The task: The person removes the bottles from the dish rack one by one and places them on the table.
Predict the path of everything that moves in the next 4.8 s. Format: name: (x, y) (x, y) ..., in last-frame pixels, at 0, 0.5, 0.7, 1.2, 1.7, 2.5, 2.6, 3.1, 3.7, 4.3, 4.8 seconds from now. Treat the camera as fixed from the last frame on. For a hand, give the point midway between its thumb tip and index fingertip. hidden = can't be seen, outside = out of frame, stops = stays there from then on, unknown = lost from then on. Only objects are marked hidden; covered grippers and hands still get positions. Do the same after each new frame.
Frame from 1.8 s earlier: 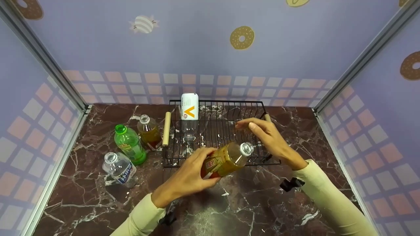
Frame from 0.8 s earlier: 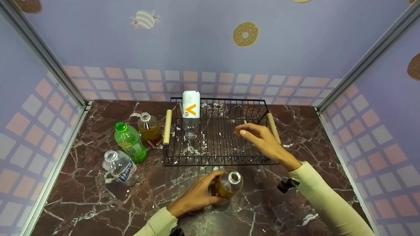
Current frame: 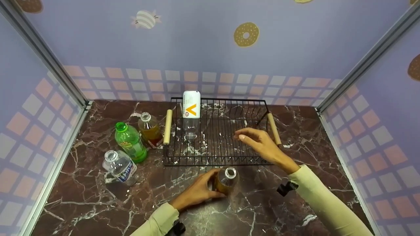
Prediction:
left hand: (222, 180) (215, 178) (208, 177) (191, 173) (174, 172) (165, 153) (167, 151) (172, 145) stops
right hand: (235, 133) (236, 132) (237, 133) (238, 133) (237, 132) (235, 130) (235, 130) (234, 130) (232, 125) (223, 117) (216, 113)

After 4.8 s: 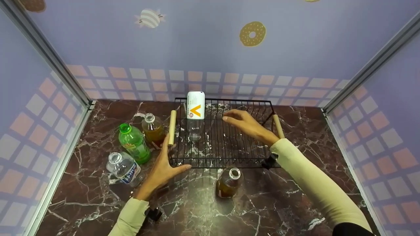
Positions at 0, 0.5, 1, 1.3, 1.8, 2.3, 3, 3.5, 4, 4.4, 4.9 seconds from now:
clear bottle with white V label: (196, 115) (196, 115) (196, 115) (196, 115) (196, 115) (196, 115) (196, 115) (203, 116) (213, 119) (221, 122) (230, 127)
right hand: (221, 114) (216, 110) (212, 109) (209, 110) (203, 113) (197, 115) (191, 116) (200, 116) (210, 120) (219, 124) (229, 126)

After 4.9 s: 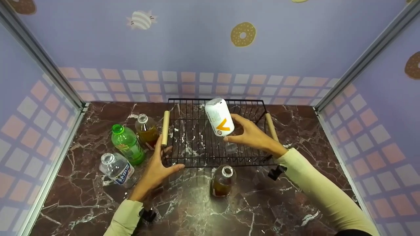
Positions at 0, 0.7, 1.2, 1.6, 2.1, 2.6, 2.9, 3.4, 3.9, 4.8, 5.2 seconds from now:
clear bottle with white V label: (222, 126) (223, 133) (221, 135) (220, 139) (218, 141) (214, 145) (212, 148) (210, 150) (200, 151) (188, 182) (187, 189)
left hand: (170, 147) (171, 146) (177, 143) (185, 143) (194, 145) (199, 146) (202, 148) (204, 151) (194, 153) (189, 179) (187, 188)
right hand: (222, 125) (226, 129) (226, 132) (226, 134) (224, 138) (219, 141) (216, 144) (213, 145) (228, 120) (234, 124) (238, 124)

